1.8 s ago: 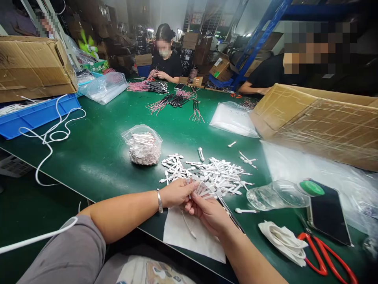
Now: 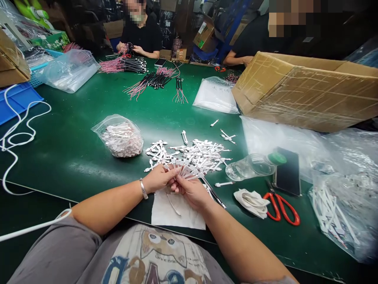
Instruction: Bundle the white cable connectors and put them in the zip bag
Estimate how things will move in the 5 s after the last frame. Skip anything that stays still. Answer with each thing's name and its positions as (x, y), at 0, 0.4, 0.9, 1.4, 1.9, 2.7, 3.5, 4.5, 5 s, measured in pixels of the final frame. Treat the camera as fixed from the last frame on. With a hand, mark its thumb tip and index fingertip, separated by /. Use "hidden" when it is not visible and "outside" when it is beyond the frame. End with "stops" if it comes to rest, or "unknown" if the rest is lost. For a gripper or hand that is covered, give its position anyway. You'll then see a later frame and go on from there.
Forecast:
bundle of white cable connectors: (184, 172) (183, 172) (183, 172) (183, 172) (183, 172) (183, 172) (182, 172) (175, 176) (165, 200)
left hand: (181, 169)/(172, 180) (181, 169)/(173, 181) (181, 169)/(172, 180) (181, 169)/(172, 180) (182, 169)/(173, 181) (182, 169)/(173, 183) (182, 170)/(172, 181) (186, 187)/(184, 166) (160, 197)/(156, 196)
right hand: (177, 174)/(172, 180) (176, 174)/(172, 180) (176, 174)/(172, 180) (176, 174)/(171, 180) (176, 175)/(171, 180) (176, 177)/(172, 179) (176, 177)/(171, 179) (169, 188)/(169, 198) (165, 210)/(159, 212)

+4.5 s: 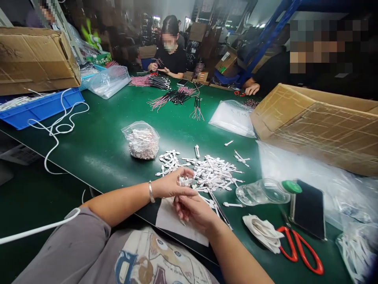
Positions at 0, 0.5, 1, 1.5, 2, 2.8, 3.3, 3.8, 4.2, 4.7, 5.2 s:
bundle of white cable connectors: (185, 183) (173, 204) (147, 131) hidden hidden hidden hidden hidden hidden hidden hidden
bundle of white cable connectors: hidden hidden hidden hidden hidden hidden (191, 162) (184, 175) (187, 187) (186, 181) (187, 184)
left hand: (196, 195)/(195, 176) (169, 199)/(165, 198) (149, 136)/(148, 131) (164, 161)/(166, 162) (189, 155)/(193, 155) (206, 170)/(205, 167) (193, 165)/(187, 171) (192, 178)/(187, 183) (197, 191)/(190, 194) (193, 182)/(193, 183) (193, 185)/(191, 190)
right hand: (179, 193)/(177, 203) (173, 212)/(166, 214) (171, 215)/(162, 211) (172, 219)/(168, 221) (171, 221)/(167, 222) (173, 221)/(169, 224) (191, 183)/(188, 190) (198, 185)/(207, 166) (193, 185)/(188, 171) (211, 173)/(205, 177) (193, 180)/(188, 176)

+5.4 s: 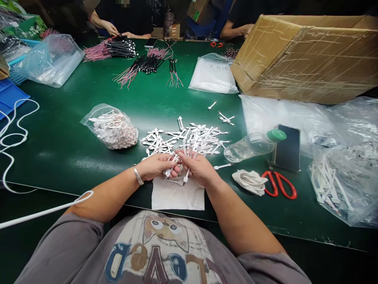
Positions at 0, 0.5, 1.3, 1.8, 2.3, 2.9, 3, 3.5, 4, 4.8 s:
bundle of white cable connectors: (174, 163) (174, 163) (167, 159) (170, 158) (165, 156) (172, 159) stops
left hand: (180, 163)/(178, 167) (181, 167)/(179, 168) (172, 152)/(173, 151) (178, 157)/(177, 160) (169, 149)/(168, 150) (181, 163)/(176, 164) (181, 163)/(176, 164) (181, 162)/(175, 164) (175, 150)/(171, 153) (171, 147)/(172, 155)
right hand: (181, 153)/(176, 153) (185, 152)/(184, 154) (177, 157)/(171, 152) (169, 165)/(168, 162) (174, 158)/(170, 152) (171, 169)/(167, 161) (170, 169)/(167, 160) (169, 169)/(167, 161) (174, 160)/(170, 153) (176, 153)/(174, 158)

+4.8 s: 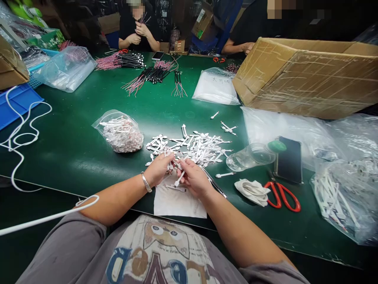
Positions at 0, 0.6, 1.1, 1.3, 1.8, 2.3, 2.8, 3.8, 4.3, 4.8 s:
bundle of white cable connectors: (174, 164) (179, 177) (173, 163) (173, 164) (171, 170) (141, 170) (141, 176) (173, 170) (176, 178) (172, 177)
left hand: (175, 153)/(176, 161) (181, 193)/(183, 182) (178, 165)/(172, 172) (181, 162)/(180, 170) (182, 165)/(180, 171) (153, 170)/(152, 170) (152, 177)/(151, 175) (182, 169)/(181, 178) (188, 180)/(182, 186) (183, 168)/(184, 176)
right hand: (180, 159)/(178, 164) (174, 180)/(180, 191) (185, 165)/(183, 164) (185, 168)/(184, 161) (183, 166)/(178, 156) (176, 174)/(171, 159) (174, 173)/(169, 174) (186, 171)/(184, 164) (192, 170)/(190, 165) unknown

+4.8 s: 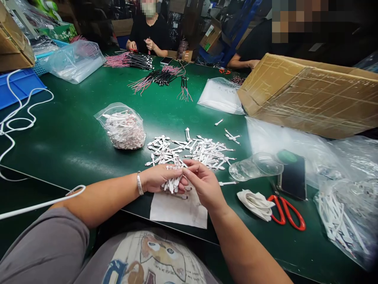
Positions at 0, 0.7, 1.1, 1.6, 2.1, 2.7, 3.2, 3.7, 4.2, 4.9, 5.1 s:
bundle of white cable connectors: (174, 179) (142, 157) (140, 158) (192, 197) (182, 187) (176, 174) (177, 180) (178, 178) (184, 172) stops
left hand: (186, 170)/(186, 179) (152, 157)/(150, 160) (150, 157)/(155, 159) (190, 195)/(210, 190) (192, 192)/(204, 193) (189, 172)/(195, 174) (189, 177)/(195, 183) (191, 190)/(196, 187) (187, 170)/(185, 181) (186, 167)/(183, 179) (186, 167)/(184, 171)

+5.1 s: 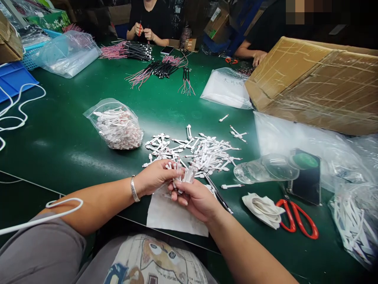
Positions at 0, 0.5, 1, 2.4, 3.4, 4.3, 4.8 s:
bundle of white cable connectors: (184, 176) (183, 177) (182, 178) (179, 179) (176, 179) stops
left hand: (185, 172)/(183, 174) (185, 172)/(180, 170) (184, 172)/(179, 170) (178, 172)/(177, 165) (177, 170)/(178, 161) (180, 176)/(182, 167) (180, 175)/(181, 160)
right hand: (175, 182)/(172, 181) (173, 183)/(171, 187) (172, 184)/(169, 185) (171, 185)/(175, 195) (171, 183)/(174, 192) (171, 185)/(174, 195) (168, 188)/(172, 199)

